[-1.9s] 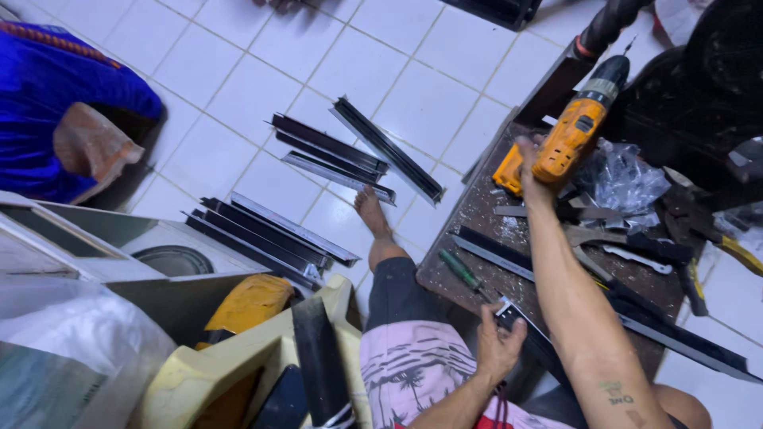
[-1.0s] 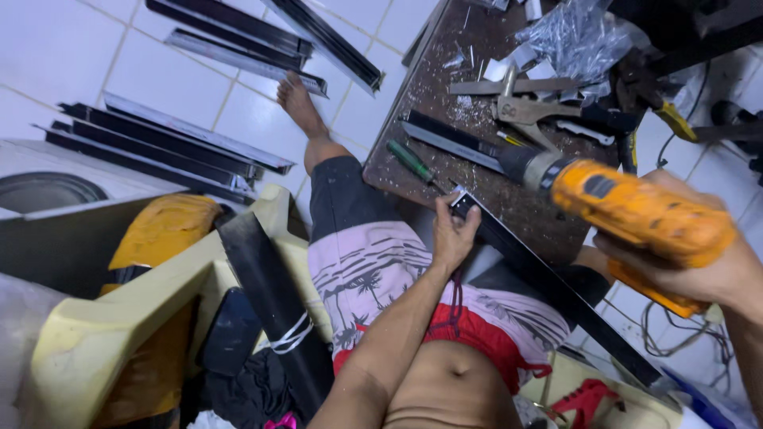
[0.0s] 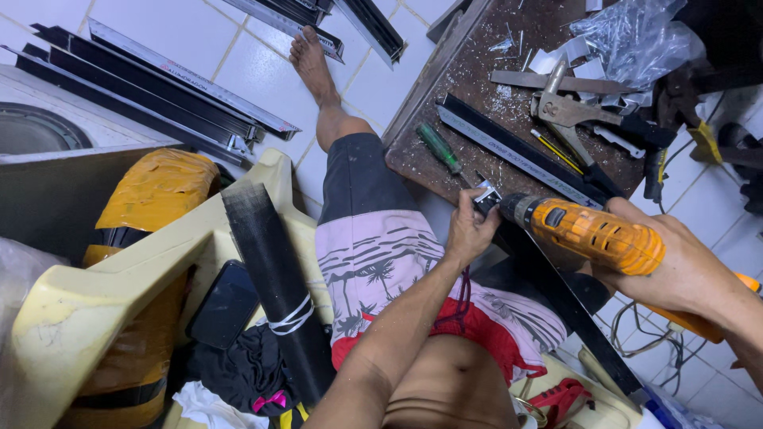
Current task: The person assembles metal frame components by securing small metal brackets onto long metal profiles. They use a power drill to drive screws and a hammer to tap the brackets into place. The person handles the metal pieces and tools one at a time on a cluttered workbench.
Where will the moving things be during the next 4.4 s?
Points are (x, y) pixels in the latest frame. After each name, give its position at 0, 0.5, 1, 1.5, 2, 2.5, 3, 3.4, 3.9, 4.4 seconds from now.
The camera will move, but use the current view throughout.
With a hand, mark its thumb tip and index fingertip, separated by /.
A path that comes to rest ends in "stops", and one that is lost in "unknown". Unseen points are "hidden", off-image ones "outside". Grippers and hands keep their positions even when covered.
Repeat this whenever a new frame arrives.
orange cordless drill: (596, 236) (599, 229) (578, 243) (603, 238) (591, 235) (593, 233) (585, 220) (576, 219) (564, 217) (760, 220)
long black metal profile with bracket: (565, 300) (560, 300) (561, 300) (555, 285) (557, 282) (556, 284) (556, 286) (556, 285) (554, 286) (556, 303)
right hand: (592, 269)/(611, 240) (599, 259)/(612, 232) (590, 261)/(599, 228) (598, 254)/(612, 222) (586, 257)/(607, 221) (596, 250)/(603, 216) (596, 245)/(595, 204) (592, 242)/(591, 201) (583, 238)/(582, 198) (686, 249)/(706, 225)

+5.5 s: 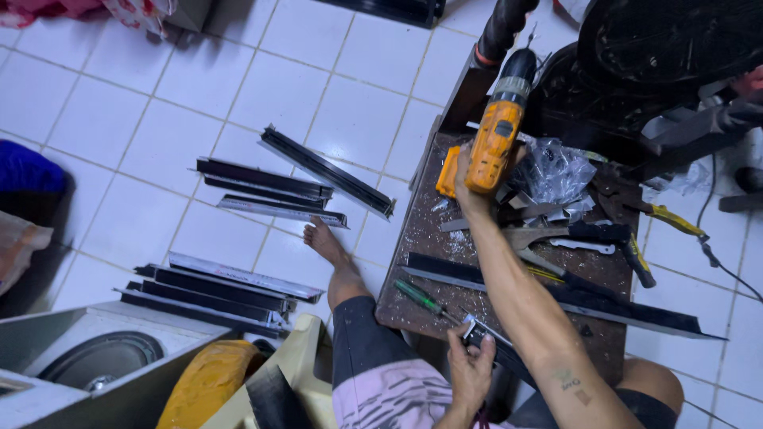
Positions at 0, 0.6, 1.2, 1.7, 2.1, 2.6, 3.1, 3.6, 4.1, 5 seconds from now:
orange cordless drill: (494, 141) (510, 139) (489, 152) stops
hand rivet gun with black grips: (554, 242) (554, 242) (554, 242) (554, 242) (554, 242) (554, 242) (554, 242) (530, 240) (535, 240) (533, 366)
long black metal profile with bracket: (519, 363) (520, 370) (561, 392) (577, 408) (584, 415) (564, 387) (569, 393) (578, 412) (522, 360) (586, 416)
left hand: (489, 337)/(471, 326) (487, 341)/(470, 327) (485, 336)/(469, 325) (487, 339)/(470, 326) (490, 342)/(473, 330) (477, 333)/(460, 322) (478, 332)/(461, 317) (482, 334)/(464, 322) (484, 327)/(460, 312) (486, 319)/(468, 309)
right hand: (463, 150)/(501, 133) (475, 154)/(494, 142) (552, 165)/(555, 158) (545, 173)/(544, 162) (562, 168)/(567, 164) (478, 332)/(475, 322) (475, 337)/(470, 331) (519, 273)/(532, 236) (547, 266)/(536, 224) (524, 382)/(517, 337)

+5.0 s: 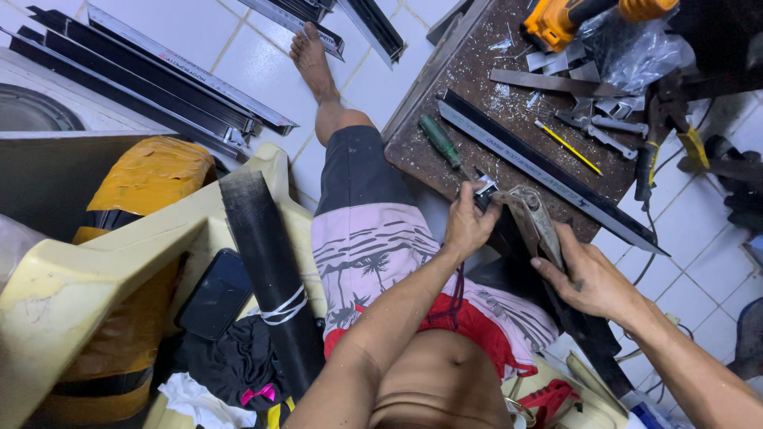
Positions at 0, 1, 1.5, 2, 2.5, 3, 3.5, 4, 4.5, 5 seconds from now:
hand rivet gun with black grips: (551, 250) (555, 241) (572, 237) (560, 235) (561, 235) (554, 241) (542, 238) (537, 234) (537, 242) (538, 243)
long black metal profile with bracket: (563, 304) (563, 295) (563, 293) (564, 292) (566, 299) (559, 298) (516, 255) (514, 252) (513, 256) (511, 249)
left hand: (500, 202)/(483, 187) (504, 201)/(490, 181) (505, 197)/(489, 182) (506, 199)/(491, 182) (507, 203)/(492, 185) (502, 209)/(489, 190) (507, 215)/(494, 200) (507, 218)/(492, 199) (508, 222)/(494, 205) (504, 223)/(491, 205)
right hand: (534, 263)/(541, 222) (547, 257)/(548, 223) (552, 251)/(559, 216) (548, 251)/(566, 231) (546, 253)/(567, 224) (533, 264)/(546, 227) (526, 269)/(534, 246) (537, 267)/(549, 243) (537, 263)/(554, 225) (530, 261)/(549, 235)

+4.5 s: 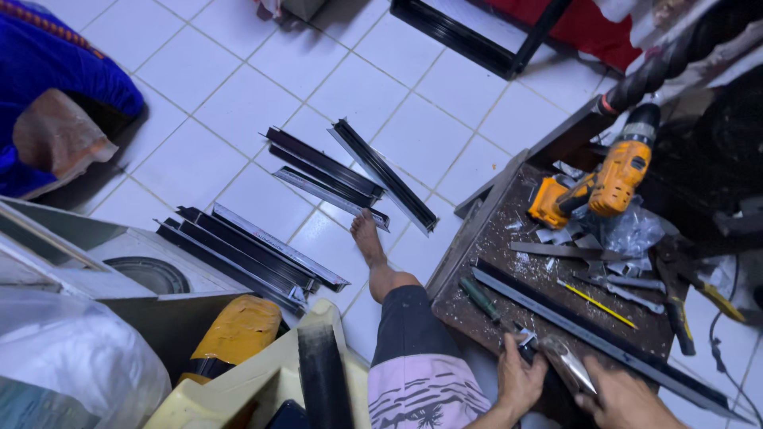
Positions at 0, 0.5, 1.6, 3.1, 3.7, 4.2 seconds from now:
hand rivet gun with black grips: (577, 375) (580, 379) (577, 382) (563, 391) (608, 390) (694, 334)
long black metal profile with bracket: (556, 391) (552, 384) (563, 404) (547, 398) (583, 394) outside
left hand: (543, 354)/(526, 337) (539, 356)/(524, 337) (543, 352)/(527, 336) (535, 357)/(523, 343) (539, 340)/(519, 325) (536, 335)/(519, 320)
right hand: (582, 399)/(590, 358) (577, 400)/(591, 370) (579, 402)/(595, 388) outside/(561, 406) outside (717, 397)/(713, 386)

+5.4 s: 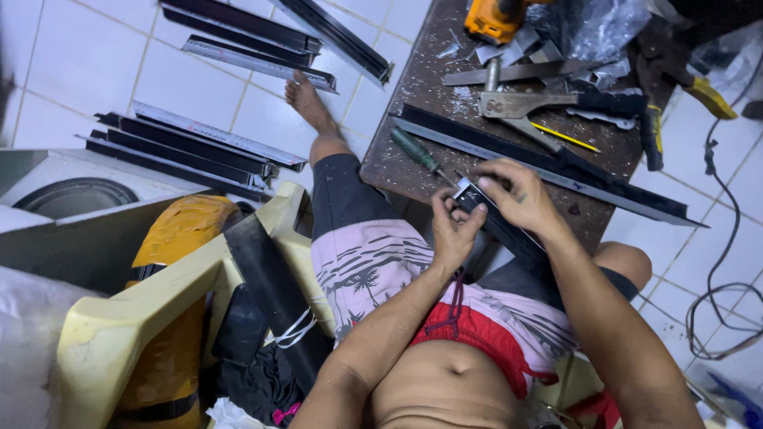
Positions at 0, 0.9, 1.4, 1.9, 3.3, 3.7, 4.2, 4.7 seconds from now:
orange cordless drill: (498, 17) (498, 17) (502, 14) (681, 45) (508, 218) (528, 217) (507, 221) (503, 223)
long black metal profile with bracket: (525, 248) (544, 272) (540, 263) (564, 278) (561, 276) (531, 240) (533, 247) (534, 246)
left hand: (483, 207)/(458, 190) (481, 206)/(451, 192) (479, 204)/(456, 194) (484, 197)/(459, 181) (499, 195)/(470, 175) (508, 201)/(481, 185) stops
right hand: (481, 182)/(475, 166) (520, 61)/outside outside (670, 24)/(655, 31) (553, 240)/(546, 193) (560, 233)/(546, 162) (548, 235)/(528, 182) (543, 240)/(523, 187)

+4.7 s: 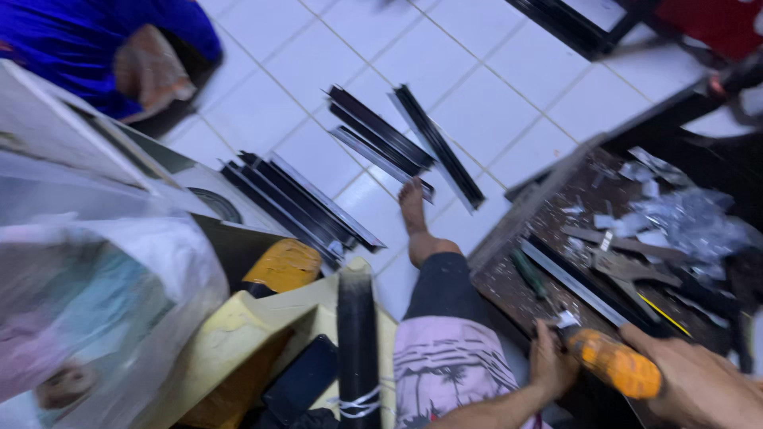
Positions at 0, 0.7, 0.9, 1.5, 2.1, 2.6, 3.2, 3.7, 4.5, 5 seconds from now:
orange cordless drill: (614, 363) (615, 363) (614, 364) (621, 363) (731, 245) (667, 183) (659, 170) (665, 168) (658, 164) (658, 164)
long black metal profile with bracket: (606, 405) (625, 417) (629, 428) outside (609, 394) (586, 369) (594, 379) (601, 380) (634, 422) outside
right hand: (640, 397)/(622, 339) (652, 397)/(627, 333) (650, 394)/(627, 338) (663, 395)/(636, 329) (673, 242)/(688, 233) (635, 170)/(649, 169) (615, 176)/(647, 174) (612, 182)/(649, 174) (717, 224)/(721, 217) (705, 227)/(713, 222)

